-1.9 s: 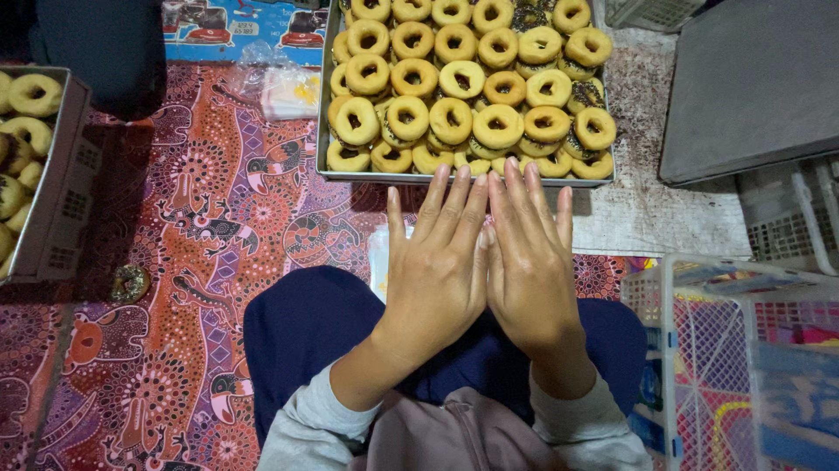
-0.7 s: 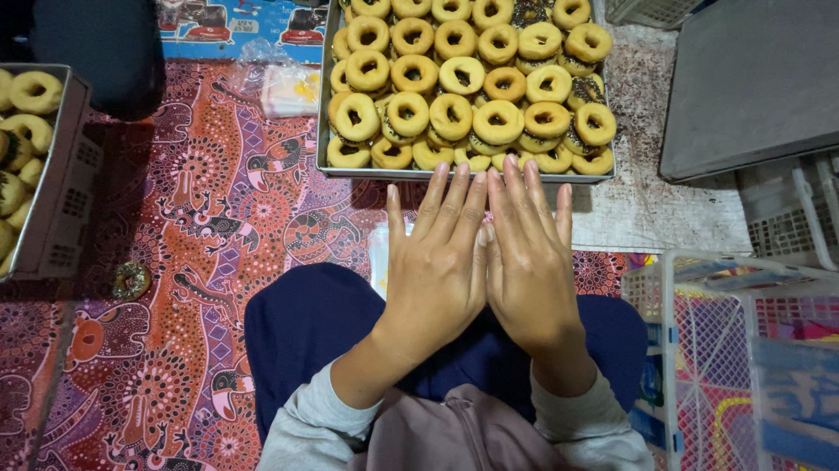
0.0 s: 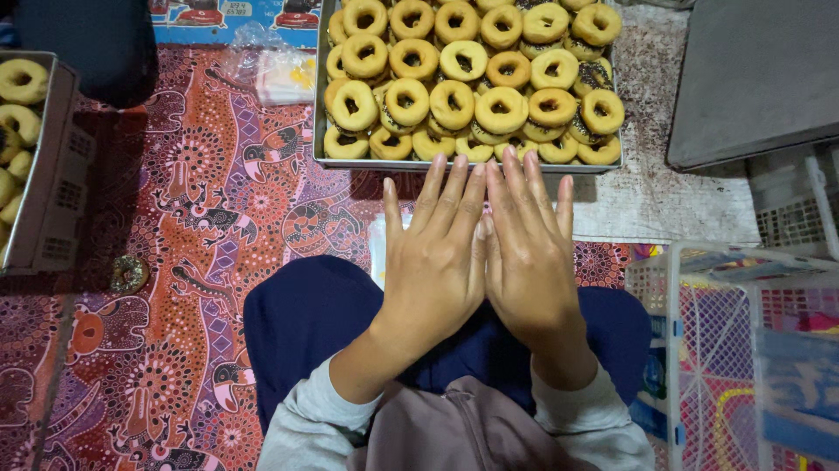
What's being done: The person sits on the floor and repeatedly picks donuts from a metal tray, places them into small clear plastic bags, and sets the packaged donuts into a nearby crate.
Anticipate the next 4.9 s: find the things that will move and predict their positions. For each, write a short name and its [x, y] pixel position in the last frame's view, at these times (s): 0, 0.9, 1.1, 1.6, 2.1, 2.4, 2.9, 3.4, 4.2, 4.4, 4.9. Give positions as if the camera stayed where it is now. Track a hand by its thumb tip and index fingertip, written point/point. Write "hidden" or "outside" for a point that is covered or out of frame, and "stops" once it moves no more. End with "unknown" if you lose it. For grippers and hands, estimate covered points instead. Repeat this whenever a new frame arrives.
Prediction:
chocolate sprinkle donut: [501, 110] [501, 110] [501, 110] [501, 110] [501, 110] [490, 115] [436, 186] [409, 194] [322, 317] [329, 320] [349, 327]
clear plastic bag with yellow logo: [378, 249] [393, 262] [388, 255] [432, 241] [422, 185] [403, 174] [397, 167] [407, 196] [331, 316] [337, 319] [353, 328]
left hand: [483, 224]/[480, 164] [390, 266]/[391, 256] [409, 261]/[401, 260] [413, 230]/[417, 217] [403, 155]/[395, 148] [369, 155]/[398, 149] [358, 165]/[395, 137] [415, 206]/[442, 194] [323, 302]/[330, 295] [334, 307]/[337, 296] [290, 303]/[330, 293]
right hand: [488, 219]/[493, 163] [442, 270]/[445, 253] [419, 251]/[429, 232] [439, 234]/[431, 219] [460, 173]/[468, 173] [475, 140]/[499, 90] [426, 219]/[453, 181] [414, 206]/[425, 178] [332, 310]/[319, 297] [341, 301]/[319, 276] [363, 319]/[350, 310]

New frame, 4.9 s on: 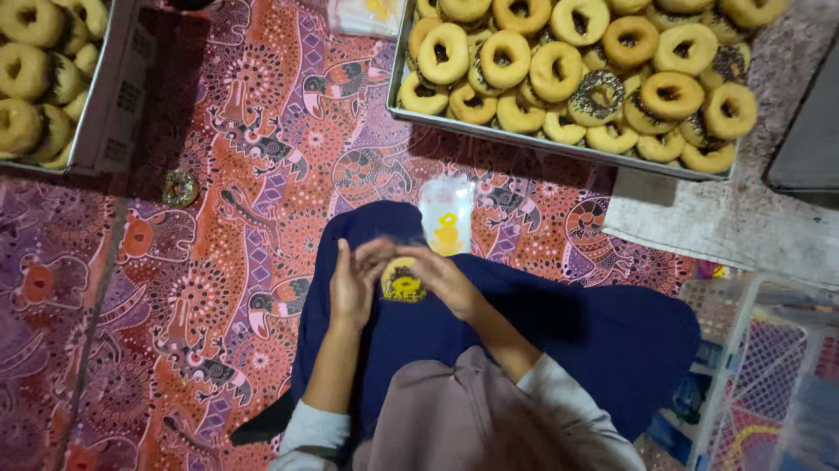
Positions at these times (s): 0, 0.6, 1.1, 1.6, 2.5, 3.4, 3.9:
chocolate sprinkle donut: [404, 280] [396, 267] [408, 254] [457, 246] [533, 234] stops
clear plastic bag with yellow logo: [404, 277] [396, 263] [408, 254] [457, 246] [533, 234] stops
clear plastic bag with yellow logo: [447, 216] [447, 216] [447, 216] [447, 213] [468, 218] [565, 163] [519, 139]
left hand: [344, 240]/[385, 237] [376, 257]/[382, 250] [390, 262]/[388, 269] [443, 207]/[444, 200] [444, 204]/[448, 203] [534, 214]/[541, 191] [496, 97]/[497, 75]
right hand: [413, 268]/[399, 255] [417, 239]/[409, 250] [431, 256]/[430, 258] [514, 197]/[533, 180] [501, 226]/[495, 210] [540, 201]/[560, 162] [570, 115]/[636, 100]

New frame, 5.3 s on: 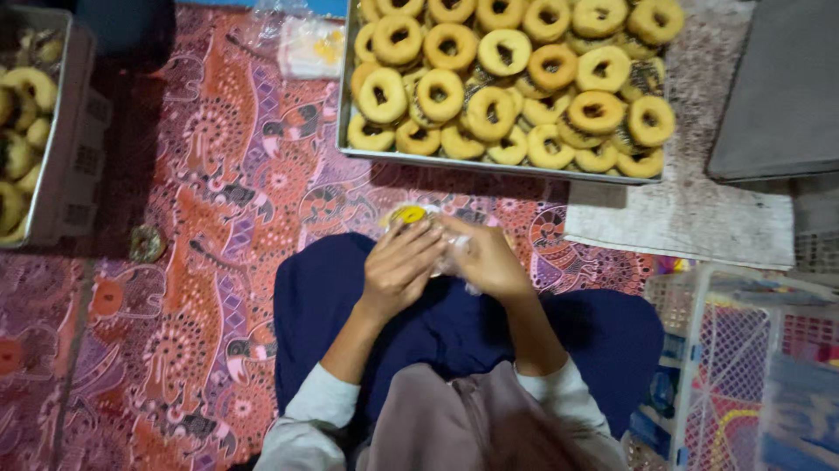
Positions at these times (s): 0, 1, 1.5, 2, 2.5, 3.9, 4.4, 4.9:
chocolate sprinkle donut: [412, 225] [353, 327] [355, 310] [372, 320] [366, 333] [383, 292] [495, 249] [501, 248]
clear plastic bag with yellow logo: [422, 230] [346, 314] [352, 303] [370, 310] [366, 321] [383, 292] [495, 249] [501, 248]
left hand: [435, 261]/[440, 239] [342, 296]/[345, 284] [349, 305]/[352, 294] [349, 292]/[364, 287] [361, 303]/[369, 304] [369, 313]/[365, 316] [408, 245]/[404, 237] [408, 230]/[407, 226]
right hand: [452, 252]/[441, 222] [396, 265]/[389, 245] [416, 256]/[415, 241] [392, 296]/[375, 294] [419, 250]/[413, 247] [418, 306]/[411, 300] [513, 242]/[522, 239] [440, 252]/[436, 253]

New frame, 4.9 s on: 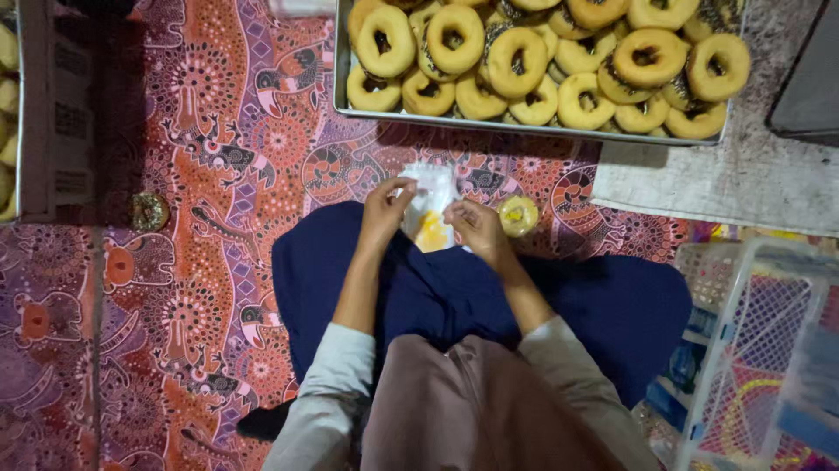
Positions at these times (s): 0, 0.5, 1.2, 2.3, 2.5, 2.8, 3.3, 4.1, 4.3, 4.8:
chocolate sprinkle donut: [516, 62] [516, 62] [516, 62] [518, 44] [528, 43] [501, 158] [458, 146] [378, 269] [372, 304] [378, 298]
clear plastic bag with yellow logo: [430, 209] [471, 225] [465, 225] [435, 105] [414, 93] [425, 96] [435, 131] [371, 276] [367, 301] [372, 294]
left hand: [414, 192]/[414, 186] [466, 200]/[464, 196] [466, 185]/[471, 172] [399, 69]/[400, 56] [370, 73]/[405, 59] [376, 78]/[418, 59] [421, 126]/[462, 108] [353, 268]/[356, 261] [350, 274]/[351, 269] [354, 266]/[358, 264]
right hand: [450, 217]/[446, 217] [517, 205]/[523, 166] [488, 190]/[503, 136] [488, 62]/[560, 8] [503, 55]/[560, 9] [484, 187]/[530, 123] [462, 178]/[477, 128] [387, 272]/[383, 260] [362, 297]/[362, 292] [373, 262]/[371, 243]

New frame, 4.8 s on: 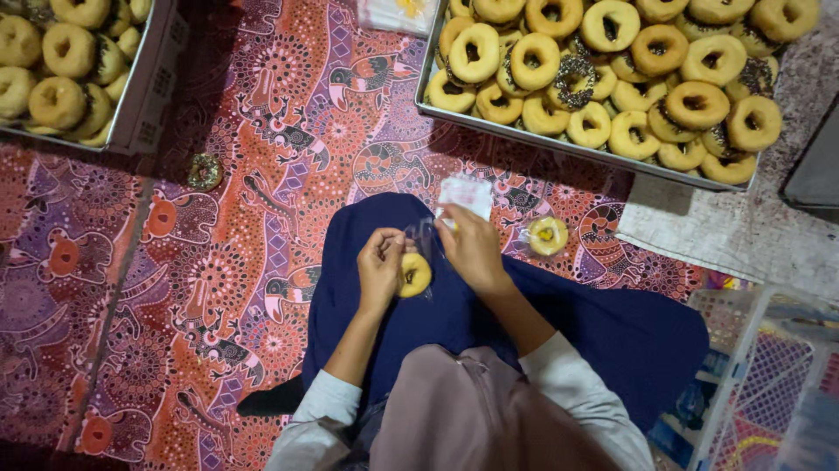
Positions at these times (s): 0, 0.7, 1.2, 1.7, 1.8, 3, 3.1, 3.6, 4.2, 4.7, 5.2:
chocolate sprinkle donut: hidden hidden hidden hidden hidden hidden hidden [545, 228] [757, 415] hidden hidden
chocolate sprinkle donut: [548, 235] [548, 235] [548, 235] [548, 235] [548, 235] [548, 235] [548, 235] [554, 220] [773, 414] hidden hidden
chocolate sprinkle donut: [412, 275] [417, 255] [440, 260] [417, 250] [409, 256] [466, 249] [513, 245] [550, 219] [781, 417] hidden hidden
clear plastic bag with yellow logo: hidden hidden hidden hidden hidden hidden hidden [545, 228] [757, 415] hidden hidden
clear plastic bag with yellow logo: [548, 235] [548, 235] [548, 235] [548, 235] [548, 235] [548, 235] [548, 235] [554, 220] [773, 414] hidden hidden
clear plastic bag with yellow logo: [416, 263] [422, 245] [437, 259] [419, 243] [412, 248] [463, 251] [511, 246] [546, 221] [772, 420] hidden hidden
white plastic crate with blue markings: [776, 389] [776, 389] [776, 389] [776, 389] [776, 389] [776, 389] [776, 389] [776, 389] [776, 389] [785, 406] [785, 397]
left hand: [400, 236]/[404, 236] [402, 231]/[407, 224] [428, 239]/[433, 233] [393, 234]/[380, 218] [375, 231]/[382, 223] [449, 254]/[448, 255] [493, 238]/[486, 233] [533, 221]/[520, 221] [599, 284]/[599, 277] [444, 187]/[435, 184] [451, 206]/[454, 201]
right hand: [429, 227]/[431, 210] [491, 200]/[487, 185] [440, 234]/[433, 211] [425, 267]/[420, 246] [422, 264]/[414, 245] [472, 257]/[467, 251] [523, 242]/[515, 240] [545, 208]/[574, 182] [764, 419]/[793, 401] [659, 437]/[680, 427] [657, 407]/[673, 402]

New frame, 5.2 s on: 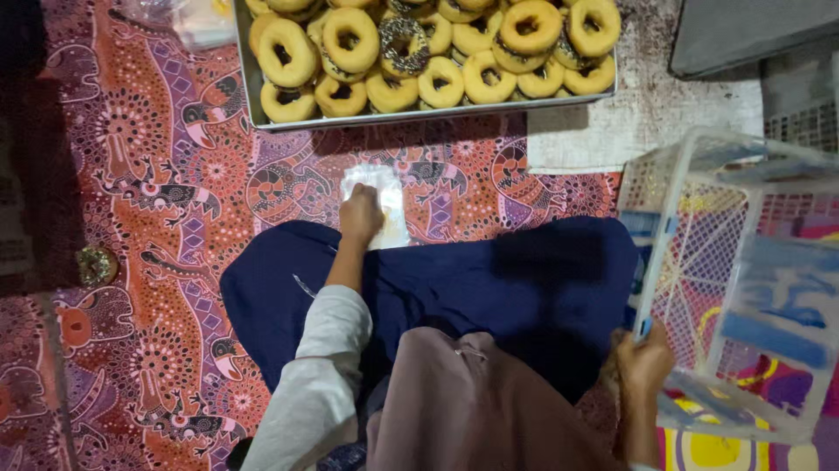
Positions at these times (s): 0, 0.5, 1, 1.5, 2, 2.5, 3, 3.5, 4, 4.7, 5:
chocolate sprinkle donut: [402, 46] [402, 46] [402, 46] [402, 46] [402, 46] [414, 119] [375, 127] [346, 227] [321, 310] [351, 300] [347, 294]
clear plastic bag with yellow logo: [376, 205] [370, 190] [425, 193] [428, 159] [371, 148] [311, 117] [346, 112] [325, 256] [318, 303] [347, 293] [344, 290]
white plastic crate with blue markings: [734, 281] [720, 272] [736, 229] stops
left hand: [372, 203]/[372, 196] [374, 189]/[376, 183] [422, 194]/[426, 183] [401, 153]/[383, 119] [334, 110]/[325, 111] [264, 113]/[290, 95] [333, 122]/[354, 87] [338, 276]/[337, 268] [305, 288]/[304, 276] [277, 288]/[285, 271] [319, 284]/[324, 282]
right hand: [630, 322]/[643, 312] [623, 337]/[641, 318] [622, 263]/[670, 236] [446, 177]/[445, 147] [392, 146]/[379, 129] [398, 146]/[414, 93] [358, 151]/[368, 92] [350, 264]/[337, 240] [308, 299]/[298, 289] [354, 277]/[338, 265] [352, 251]/[330, 253]

